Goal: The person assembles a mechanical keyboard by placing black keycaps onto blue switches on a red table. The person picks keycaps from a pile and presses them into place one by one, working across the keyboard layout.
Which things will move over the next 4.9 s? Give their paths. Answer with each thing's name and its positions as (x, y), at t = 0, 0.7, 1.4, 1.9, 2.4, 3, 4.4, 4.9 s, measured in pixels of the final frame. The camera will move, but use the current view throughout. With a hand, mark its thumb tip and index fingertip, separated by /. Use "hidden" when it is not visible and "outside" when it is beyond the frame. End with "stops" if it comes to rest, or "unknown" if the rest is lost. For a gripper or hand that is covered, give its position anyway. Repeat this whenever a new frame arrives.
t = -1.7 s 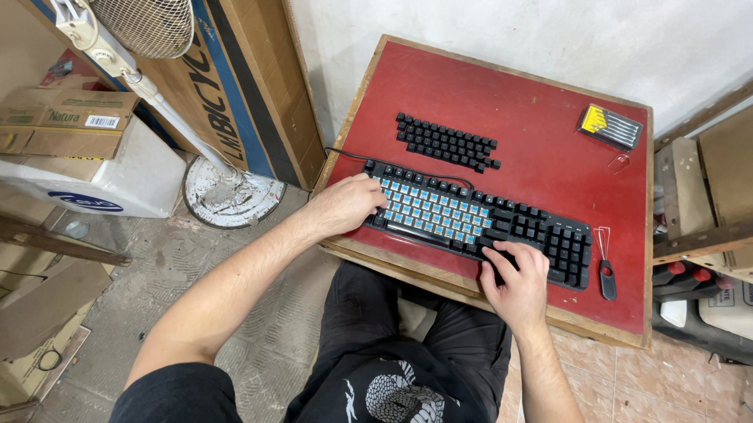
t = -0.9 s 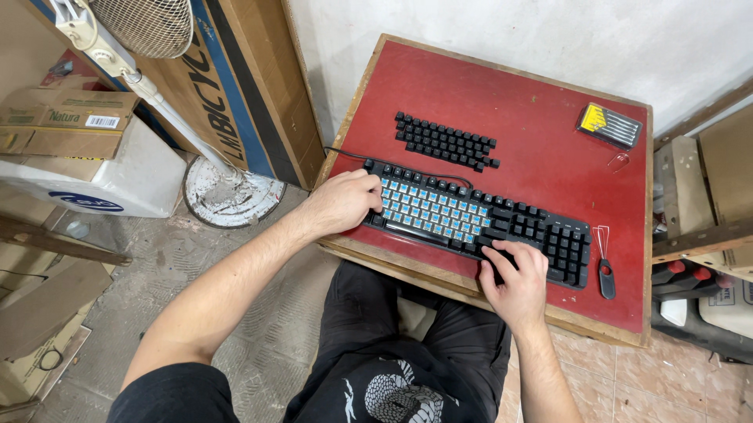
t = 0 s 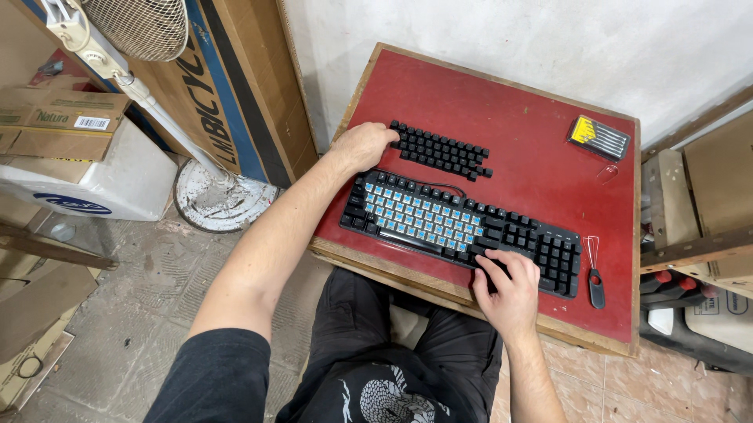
black keycap: (394, 143) (378, 164) (368, 206) stops
black keycap: (397, 133) (397, 133) (397, 133) (397, 133) (397, 133) (396, 134) (370, 199) hidden
left hand: (383, 146)/(393, 143) (381, 167)/(379, 163) (371, 209)/(367, 208) (366, 209)/(369, 207) (377, 191)/(374, 190) (388, 156)/(393, 137) (372, 200)/(368, 198) (369, 204)/(371, 198)

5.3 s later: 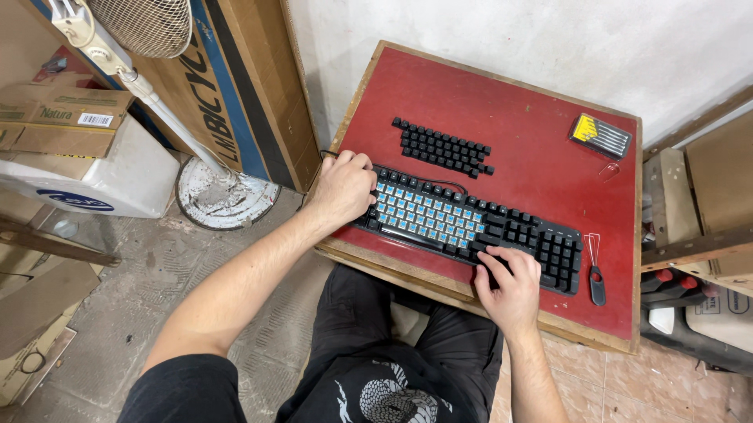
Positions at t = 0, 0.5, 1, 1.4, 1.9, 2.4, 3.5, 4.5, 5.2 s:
black keycap: (397, 121) (397, 121) (397, 121) (397, 121) (397, 121) (397, 121) (397, 121) hidden (371, 182)
left hand: (374, 205)/(370, 195) (375, 197)/(371, 192) (371, 221)/(368, 215) (375, 225)/(372, 216) (374, 225)/(375, 214) (373, 226)/(375, 215) (386, 131)/(398, 115) (385, 135)/(381, 131) (374, 183)/(371, 182)

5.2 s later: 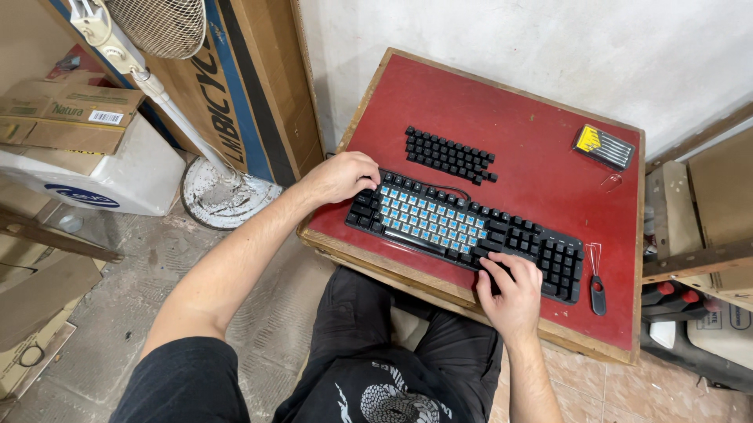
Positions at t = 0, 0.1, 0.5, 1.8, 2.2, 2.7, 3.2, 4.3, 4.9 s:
black keycap: (411, 130) (411, 130) (411, 130) (410, 131) (391, 134) (387, 153) (384, 189) hidden (385, 189)
left hand: (378, 186)/(375, 186) (378, 187)/(375, 187) (376, 186)/(374, 186) (389, 141)/(413, 126) (390, 136)/(387, 137) (389, 153)/(387, 155) (386, 195)/(386, 192) (370, 184)/(389, 189) (396, 132)/(417, 130)

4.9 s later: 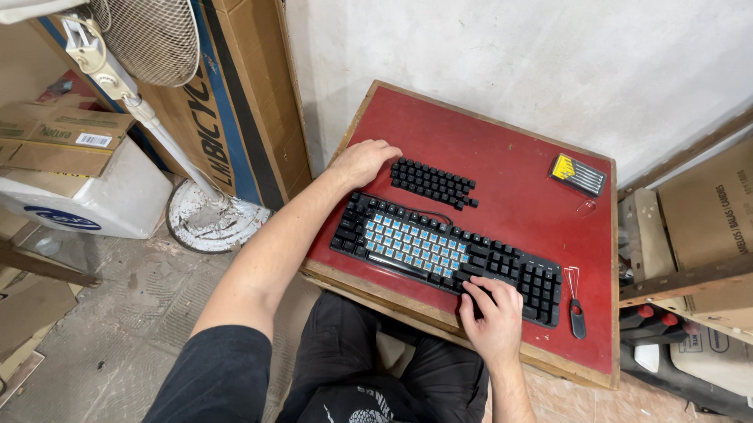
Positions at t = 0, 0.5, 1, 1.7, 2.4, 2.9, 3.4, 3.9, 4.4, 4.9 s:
black keycap: (401, 159) (387, 158) (378, 169) (378, 216) stops
left hand: (380, 159)/(400, 158) (373, 159)/(378, 163) (377, 169)/(378, 171) (378, 225)/(376, 221) (372, 217)/(381, 220) (372, 215)/(378, 222) (364, 211)/(380, 216) (369, 203)/(375, 217) (386, 158)/(413, 159) (403, 158)/(407, 157)

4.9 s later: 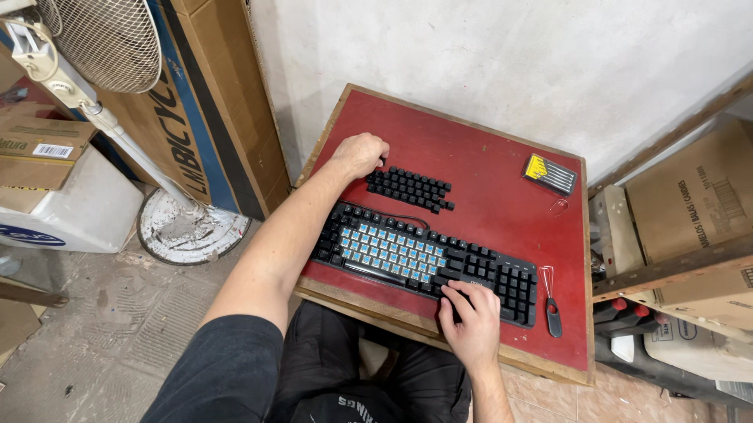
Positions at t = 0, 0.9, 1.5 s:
black keycap: (382, 160) (362, 215) hidden
left hand: (379, 162)/(383, 160) (365, 216)/(363, 215) (360, 233)/(359, 230)

